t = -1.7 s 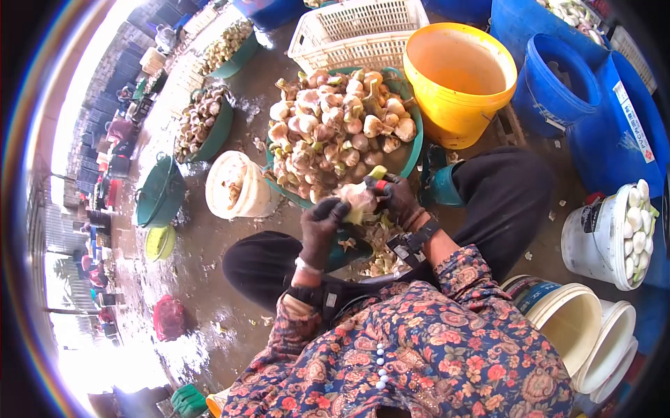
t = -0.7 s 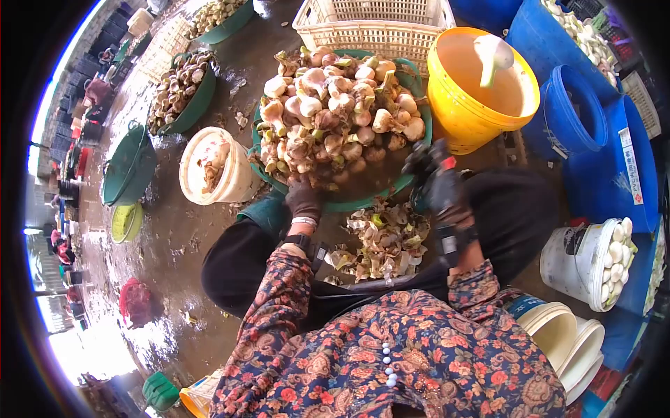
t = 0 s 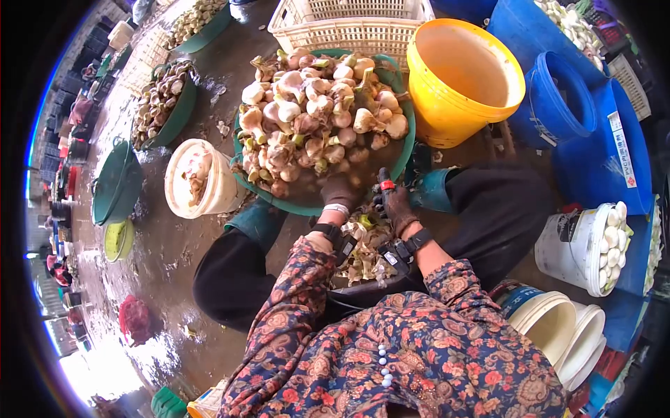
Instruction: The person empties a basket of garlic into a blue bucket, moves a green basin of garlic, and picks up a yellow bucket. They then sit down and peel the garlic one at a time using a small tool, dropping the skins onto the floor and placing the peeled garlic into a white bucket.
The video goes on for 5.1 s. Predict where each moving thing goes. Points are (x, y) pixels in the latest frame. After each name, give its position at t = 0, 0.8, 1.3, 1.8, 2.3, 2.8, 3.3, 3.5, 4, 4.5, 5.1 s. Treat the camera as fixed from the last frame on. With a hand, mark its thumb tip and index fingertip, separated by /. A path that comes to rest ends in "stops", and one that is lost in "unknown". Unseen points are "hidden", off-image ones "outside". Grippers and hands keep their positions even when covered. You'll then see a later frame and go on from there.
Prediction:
small knife with red band: (387, 185) (371, 196) (377, 202) (365, 208) (362, 229) (408, 183) (390, 189) (397, 186) (391, 190) (385, 183) (374, 201)
garlic bulb: hidden (352, 203) (344, 207) (351, 219) (345, 209) (387, 187) (371, 198) (379, 196) (372, 199) (479, 60) hidden
left hand: (368, 188)/(345, 176) (366, 214)/(353, 187) (354, 219)/(345, 197) (354, 226)/(348, 210) (334, 222)/(335, 201) (324, 237)/(329, 226) (366, 225)/(363, 226) (335, 252)/(334, 257) (360, 234)/(361, 227) (306, 164)/(284, 139) (351, 221)/(337, 187)
right hand: (383, 171)/(375, 192) (363, 189)/(365, 198) (367, 194)/(357, 204) (353, 207)/(354, 210) (355, 220)/(343, 205) (399, 175)/(384, 176) (377, 189)/(367, 192) (385, 189)/(374, 187) (383, 182)/(376, 187) (378, 164)/(370, 181) (362, 200)/(360, 206)

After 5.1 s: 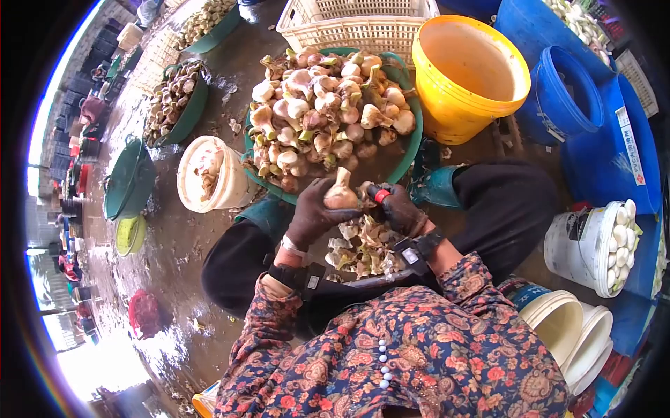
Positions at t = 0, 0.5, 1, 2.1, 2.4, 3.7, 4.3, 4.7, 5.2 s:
small knife with red band: (380, 194) (368, 206) (382, 194) (359, 228) (375, 200) (365, 214) (378, 203) (387, 196) (373, 182)
pinkish garlic bulb: (340, 195) (354, 210) (364, 204) (350, 211) (358, 211) (354, 201) (381, 181) (364, 205) outside
left hand: (356, 213)/(343, 180) (366, 229)/(354, 191) (373, 222)/(353, 180) (337, 192)/(341, 199) (350, 206)/(349, 193) (342, 199)/(343, 199) (311, 203)/(320, 196) (319, 185)/(304, 178) (311, 162)/(306, 154)
right hand: (368, 193)/(366, 199) (360, 198)/(368, 202) (368, 198)/(355, 190) (349, 210)/(345, 208) (363, 189)/(350, 210) (352, 211)/(356, 197) (371, 193)/(357, 182) (370, 200)/(363, 196) (370, 160)/(353, 184)

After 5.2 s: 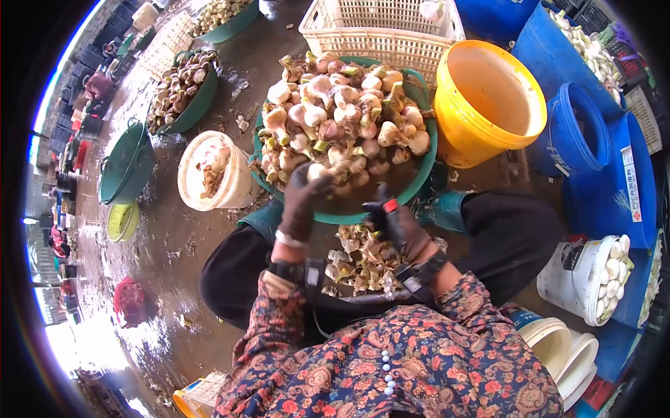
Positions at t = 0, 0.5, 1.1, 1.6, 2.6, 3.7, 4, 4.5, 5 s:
small knife with red band: (390, 205) (386, 223) (395, 220) (392, 235) (400, 212) (450, 142) (386, 210) (398, 220) (387, 240)
garlic bulb: (318, 175) (368, 234) (378, 227) (364, 228) (379, 217) (401, 91) (413, 13) hidden hidden
garlic bulb: hidden hidden hidden hidden hidden (318, 182) (366, 222) (365, 225) (372, 229)
left hand: (329, 177)/(323, 167) (373, 246)/(367, 218) (375, 236)/(360, 206) (354, 225)/(357, 215) (381, 232)/(367, 214) (320, 190)/(320, 174) (369, 243)/(363, 199) (371, 242)/(367, 216) (363, 236)/(362, 224)
right hand: (392, 183)/(370, 204) (374, 212)/(378, 225) (386, 210)/(372, 227) (375, 232)/(367, 214) (396, 199)/(382, 213) (441, 130)/(412, 126) (375, 199)/(384, 210) (387, 211)/(377, 225) (372, 238)/(371, 223)

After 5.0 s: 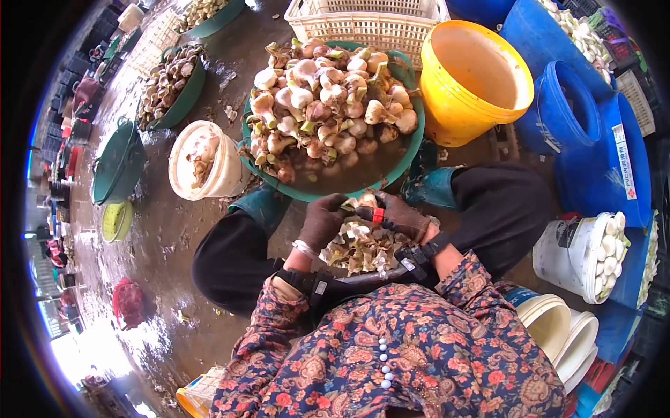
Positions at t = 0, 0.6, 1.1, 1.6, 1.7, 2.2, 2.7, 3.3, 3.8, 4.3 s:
small knife with red band: (377, 215) (363, 228) (411, 180) (436, 157) (442, 151) (372, 191) (381, 191) (369, 215) (395, 179) (387, 183)
garlic bulb: (361, 205) (345, 212) (390, 187) (479, 60) (518, 36) hidden hidden hidden hidden hidden
garlic bulb: hidden hidden hidden hidden hidden (354, 193) (361, 196) (351, 195) (376, 189) (394, 149)
left hand: (352, 212)/(352, 200) (335, 196)/(341, 195) (314, 232)/(307, 234) (323, 155)/(312, 138) (327, 153)/(315, 137) (364, 208)/(351, 180) (357, 199)/(354, 184) (341, 197)/(340, 189) (353, 256)/(359, 246) (313, 163)/(297, 152)
right hand: (362, 212)/(360, 199) (357, 224)/(350, 210) (403, 172)/(389, 175) (458, 124)/(433, 121) (432, 135)/(410, 138) (365, 182)/(366, 186) (369, 178)/(359, 199) (359, 205)/(353, 182) (389, 164)/(380, 176) (422, 143)/(398, 143)

